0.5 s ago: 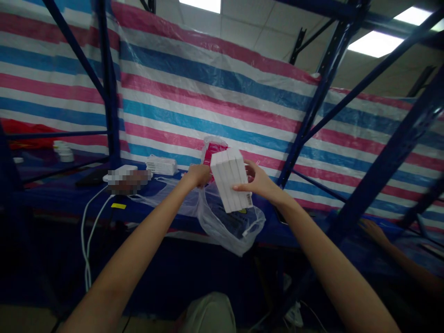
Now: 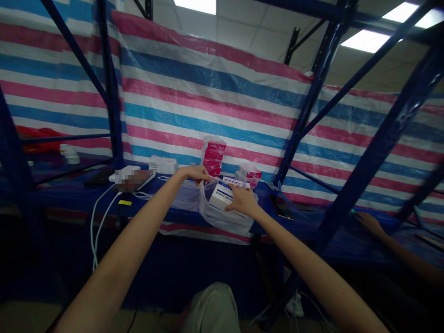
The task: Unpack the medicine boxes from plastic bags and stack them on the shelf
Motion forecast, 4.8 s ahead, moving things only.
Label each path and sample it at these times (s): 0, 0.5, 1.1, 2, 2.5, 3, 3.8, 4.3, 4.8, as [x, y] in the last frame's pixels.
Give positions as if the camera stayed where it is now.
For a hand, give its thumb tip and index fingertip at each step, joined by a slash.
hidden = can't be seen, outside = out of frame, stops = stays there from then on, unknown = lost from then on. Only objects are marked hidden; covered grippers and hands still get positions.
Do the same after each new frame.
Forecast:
bundle of white and blue medicine boxes: [226, 198] [227, 203] [228, 207] [230, 193] [232, 195] [232, 197] [229, 202] stops
translucent plastic bag: [226, 212] [227, 206] [231, 203] [232, 185] [231, 185] [231, 190] [228, 194] [229, 193] [228, 199]
left hand: [214, 181]/[205, 184] [214, 167]/[210, 173] [218, 159]/[217, 165] [227, 158]/[222, 143] [218, 201]/[229, 190] [217, 190]/[224, 192] [220, 164]/[219, 165] [228, 151]/[229, 148] [239, 170]/[245, 165]
right hand: [226, 210]/[228, 184] [238, 198]/[239, 195] [272, 199]/[273, 195] [261, 153]/[258, 157] [234, 212]/[240, 186] [242, 200]/[245, 200] unknown

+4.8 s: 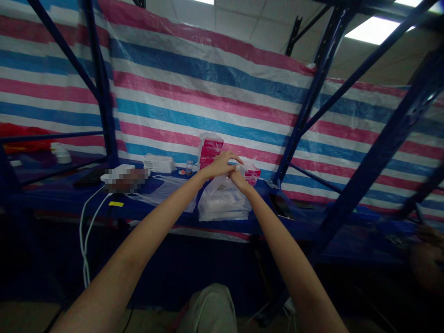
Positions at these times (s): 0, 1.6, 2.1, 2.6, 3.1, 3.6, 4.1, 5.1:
bundle of white and blue medicine boxes: [224, 206] [224, 211] [225, 209] [226, 209] [224, 212] [223, 207] [224, 206] [256, 195]
translucent plastic bag: [224, 200] [224, 203] [225, 202] [225, 203] [224, 207] [223, 205] [222, 205] [256, 193]
right hand: [225, 168]/[221, 168] [230, 174]/[225, 174] [232, 170]/[227, 171] [231, 179]/[228, 177] [228, 183]/[226, 180] [248, 199]/[241, 198] [229, 197]/[229, 183] [266, 176]/[261, 176]

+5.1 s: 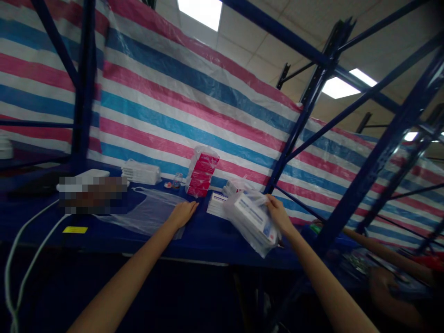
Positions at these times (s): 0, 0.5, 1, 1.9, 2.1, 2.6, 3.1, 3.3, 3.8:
bundle of white and blue medicine boxes: [253, 221] [245, 196] [240, 182] [245, 184] stops
translucent plastic bag: [253, 219] [245, 195] [240, 180] [245, 182] stops
translucent plastic bag: [148, 214] [148, 214] [148, 214] [158, 218] [165, 223] [195, 253] [185, 254] [187, 250] [175, 228]
left hand: [198, 205]/[195, 209] [199, 208]/[196, 214] [199, 210]/[195, 215] [168, 245]/[173, 233] [176, 246]/[185, 238] [179, 256]/[191, 242] [152, 248]/[156, 246] [158, 241]/[157, 243] [148, 239]/[154, 238]

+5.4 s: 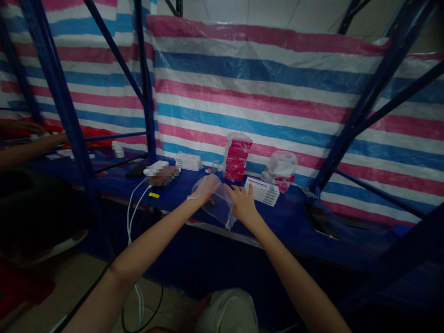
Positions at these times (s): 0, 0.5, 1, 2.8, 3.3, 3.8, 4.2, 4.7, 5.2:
bundle of white and blue medicine boxes: [263, 191] [263, 191] [263, 191] [263, 191] [263, 191] [263, 191] [262, 192] [268, 193] [229, 160]
translucent plastic bag: [216, 200] [224, 190] [220, 190] [220, 194] stops
left hand: [213, 199]/[219, 185] [219, 189]/[216, 185] [200, 200]/[211, 182] [204, 194]/[215, 188] [203, 198]/[212, 188] [227, 201]/[230, 195] [203, 179]/[195, 165] [205, 173]/[202, 177] [207, 169]/[210, 169]
right hand: [235, 202]/[226, 187] [233, 182]/[229, 173] unknown

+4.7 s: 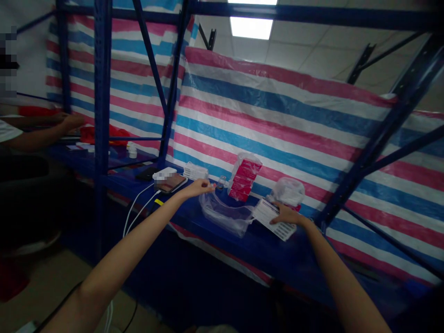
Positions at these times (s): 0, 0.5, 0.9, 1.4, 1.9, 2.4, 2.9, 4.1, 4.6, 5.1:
bundle of white and blue medicine boxes: [274, 219] [243, 181] [218, 196] [219, 197] [216, 202] [213, 206] [214, 211] stops
translucent plastic bag: [226, 215] [228, 215] [221, 217] [220, 217] [215, 215] [211, 214] [214, 219] [216, 219] [217, 217] [217, 210]
left hand: [215, 188]/[211, 192] [218, 184]/[219, 184] [209, 187]/[212, 189] [206, 191]/[206, 194] [210, 183]/[213, 185] [212, 191]/[207, 185] [205, 209]/[207, 191] [206, 209]/[210, 192] [206, 209]/[210, 194] [198, 181]/[198, 185]
right hand: [272, 222]/[269, 202] [239, 190]/[252, 169] [218, 212]/[228, 185] [221, 214]/[228, 185] [217, 215]/[223, 189] [206, 213]/[216, 189] [230, 221]/[231, 226] [235, 217]/[234, 212] [242, 201]/[241, 201] [249, 216]/[252, 223]

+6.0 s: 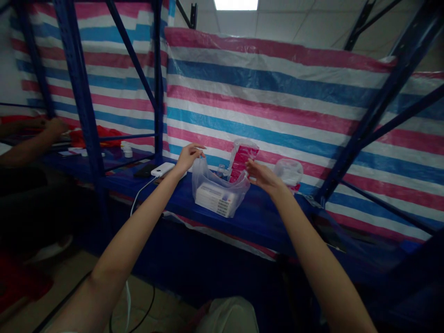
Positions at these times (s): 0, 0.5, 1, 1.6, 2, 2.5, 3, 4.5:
bundle of white and blue medicine boxes: [216, 199] [216, 200] [217, 201] [218, 202] [218, 202] [218, 202] [218, 200] [264, 196]
translucent plastic bag: [218, 191] [217, 192] [216, 193] [218, 194] [219, 195] [216, 198] [218, 198] [263, 195]
left hand: [205, 152]/[205, 149] [208, 156]/[209, 152] [223, 161]/[227, 157] [221, 173]/[221, 172] [225, 184]/[227, 173] [220, 179]/[223, 186] [204, 183]/[209, 184] [200, 190]/[202, 189]
right hand: [251, 159]/[249, 167] [236, 176]/[236, 179] unknown

